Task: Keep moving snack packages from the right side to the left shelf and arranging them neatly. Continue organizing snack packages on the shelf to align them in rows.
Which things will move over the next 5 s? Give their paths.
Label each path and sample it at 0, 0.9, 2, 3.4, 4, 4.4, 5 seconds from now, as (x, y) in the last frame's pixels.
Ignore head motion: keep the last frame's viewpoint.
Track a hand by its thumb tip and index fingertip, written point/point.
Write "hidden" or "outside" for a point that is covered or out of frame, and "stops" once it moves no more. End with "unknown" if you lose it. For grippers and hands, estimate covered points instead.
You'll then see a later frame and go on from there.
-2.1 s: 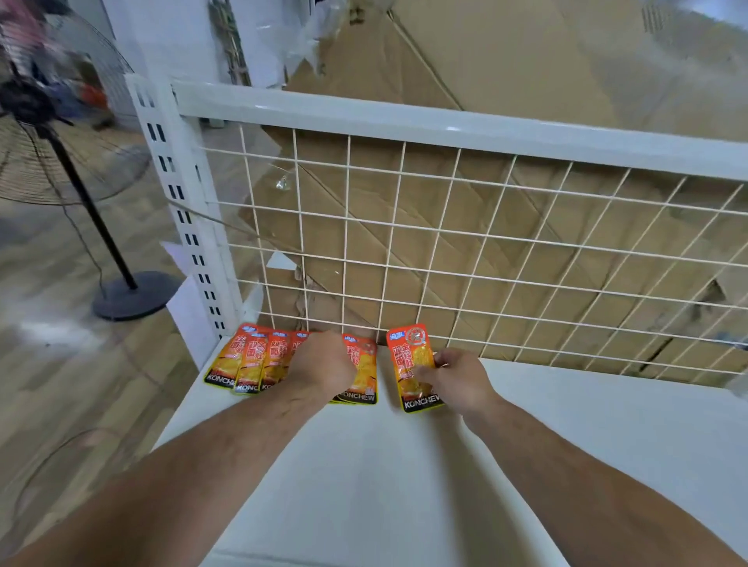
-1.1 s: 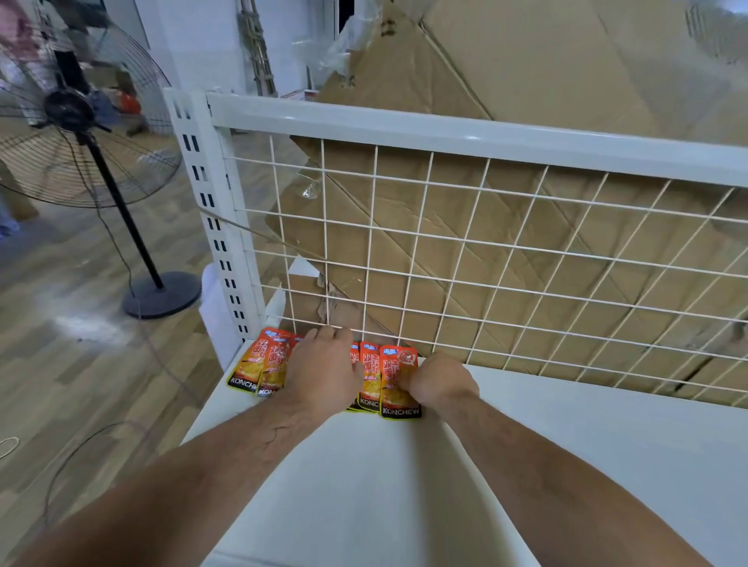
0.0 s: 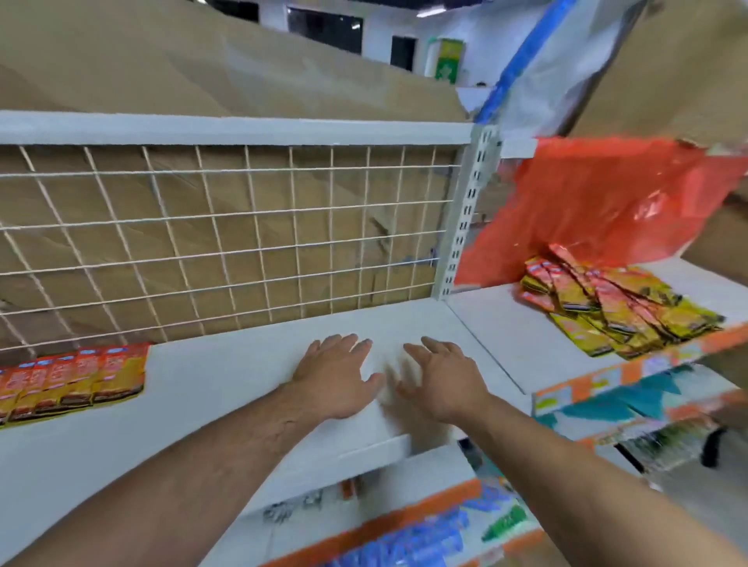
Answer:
red and yellow snack packet: hidden hidden (592, 281) (493, 353) (289, 452) (181, 404) (148, 362)
red and yellow snack packet: hidden (586, 250) (571, 258) (478, 338) (310, 417) (217, 383) (200, 351)
left hand: (386, 369)/(373, 334) (575, 299)/(553, 286) (583, 277)/(568, 276) (462, 363)/(463, 353) (267, 455)/(256, 448) (167, 424)/(165, 415) (125, 365)/(130, 360)
right hand: (398, 375)/(410, 339) (580, 311)/(586, 294) (569, 265)/(573, 259) (474, 332)/(489, 330) (306, 406)/(331, 401) (217, 374)/(239, 371) (199, 343)/(216, 340)

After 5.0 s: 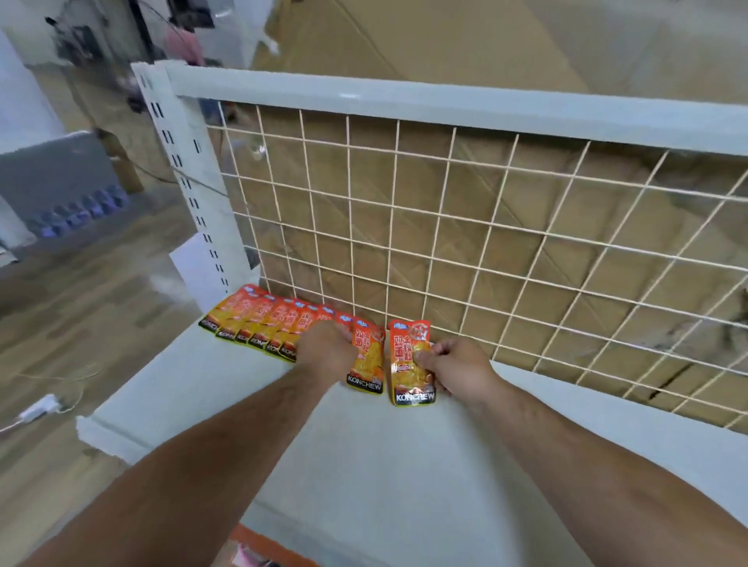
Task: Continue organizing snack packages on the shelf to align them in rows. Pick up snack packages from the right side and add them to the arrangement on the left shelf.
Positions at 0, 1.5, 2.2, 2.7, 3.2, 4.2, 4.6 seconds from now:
red and yellow snack packet: (367, 357) (336, 343) (343, 352) (348, 360) hidden hidden hidden
red and yellow snack packet: (411, 362) (386, 360) (391, 360) (382, 360) stops
left hand: (348, 344)/(353, 340) (339, 323)/(335, 301) (384, 360)/(393, 329) (544, 457)/(539, 404) outside outside outside
right hand: (414, 355)/(432, 361) (391, 342)/(396, 355) (394, 363)/(421, 359) (562, 494)/(595, 436) outside outside outside

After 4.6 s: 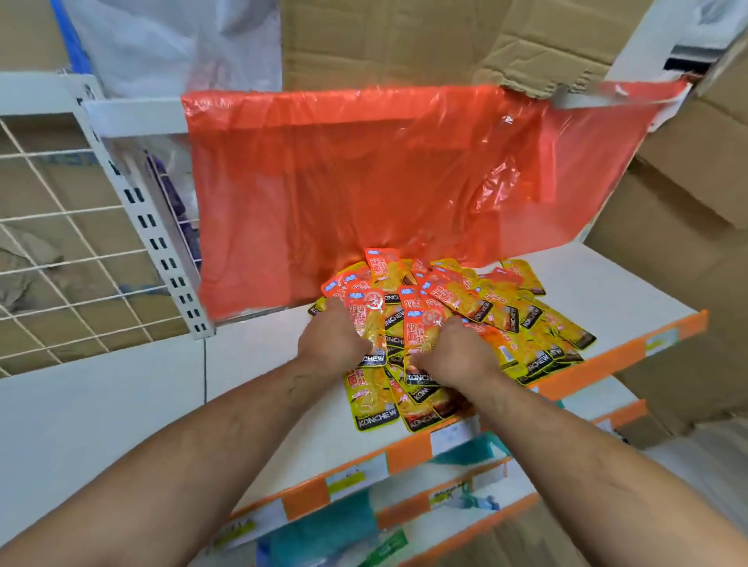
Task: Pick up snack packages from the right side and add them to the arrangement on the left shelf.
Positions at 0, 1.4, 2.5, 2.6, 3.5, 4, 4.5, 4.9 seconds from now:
red and yellow snack packet: (367, 327) outside outside outside outside outside outside outside
red and yellow snack packet: (422, 333) outside outside outside outside outside outside outside
left hand: (373, 345)/(341, 315) outside outside outside outside outside outside outside
right hand: (412, 354)/(449, 332) outside outside outside outside outside outside outside

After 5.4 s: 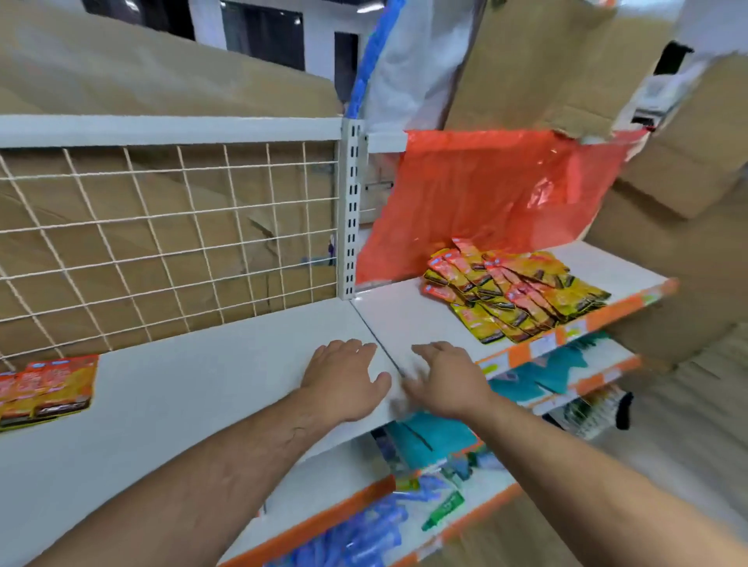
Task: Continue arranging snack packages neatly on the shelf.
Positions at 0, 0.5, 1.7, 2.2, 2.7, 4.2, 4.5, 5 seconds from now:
red and yellow snack packet: hidden hidden (537, 261) (554, 262) (489, 281) (119, 376) (87, 372) (65, 369)
red and yellow snack packet: hidden hidden (511, 272) (504, 246) (459, 278) (169, 356) (158, 351) (151, 363)
left hand: (392, 369)/(377, 338) (473, 326)/(457, 308) (529, 274)/(512, 273) (525, 265)/(520, 280) (453, 298)/(459, 297) (110, 386)/(103, 392) (78, 376)/(63, 389) (65, 372)/(58, 370)
right hand: (406, 376)/(417, 343) (483, 335)/(493, 313) (528, 278)/(536, 272) (521, 259)/(528, 260) (479, 289)/(479, 280) (177, 349)/(190, 345) (161, 347)/(171, 344) (146, 358)/(158, 357)

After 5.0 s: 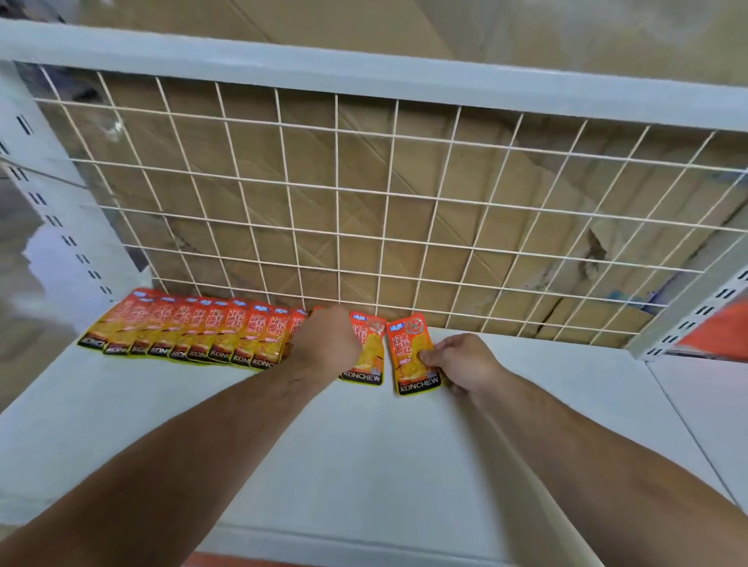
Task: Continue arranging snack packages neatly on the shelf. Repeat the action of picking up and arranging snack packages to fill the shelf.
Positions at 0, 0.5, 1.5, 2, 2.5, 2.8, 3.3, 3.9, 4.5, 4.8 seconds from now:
red and yellow snack packet: (366, 350) (351, 348) (384, 367) hidden hidden hidden hidden hidden hidden hidden
red and yellow snack packet: (413, 354) (389, 347) stops
left hand: (349, 337)/(345, 333) (341, 330)/(331, 312) (630, 447)/(603, 389) outside outside outside outside outside outside outside
right hand: (417, 354)/(430, 359) (402, 347)/(410, 352) (646, 468)/(656, 412) outside outside outside outside outside outside outside

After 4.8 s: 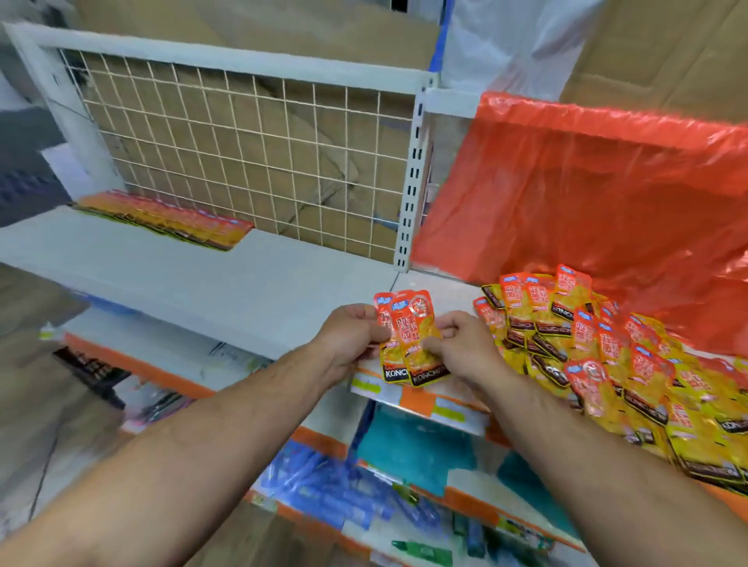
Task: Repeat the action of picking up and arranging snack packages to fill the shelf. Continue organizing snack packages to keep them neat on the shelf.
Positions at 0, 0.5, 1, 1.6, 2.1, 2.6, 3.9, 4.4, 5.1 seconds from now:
red and yellow snack packet: (390, 338) (255, 298) (230, 261) (239, 245) (243, 243) (233, 236) (230, 235) (230, 235) hidden
red and yellow snack packet: (420, 338) (283, 302) (262, 259) (265, 242) (262, 242) (257, 245) (256, 242) (256, 242) hidden
left hand: (391, 338)/(396, 325) (239, 306)/(243, 294) (213, 263)/(215, 255) (222, 231)/(225, 226) (223, 231)/(214, 229) (219, 215)/(210, 218) (263, 249)/(279, 231) (359, 307)/(374, 283) (508, 320)/(501, 310)
right hand: (426, 343)/(432, 329) (278, 303)/(287, 300) (258, 258)/(266, 254) (257, 238)/(268, 234) (255, 239)/(264, 234) (248, 239)/(257, 240) (267, 262)/(296, 245) (373, 324)/(409, 307) (510, 337)/(545, 337)

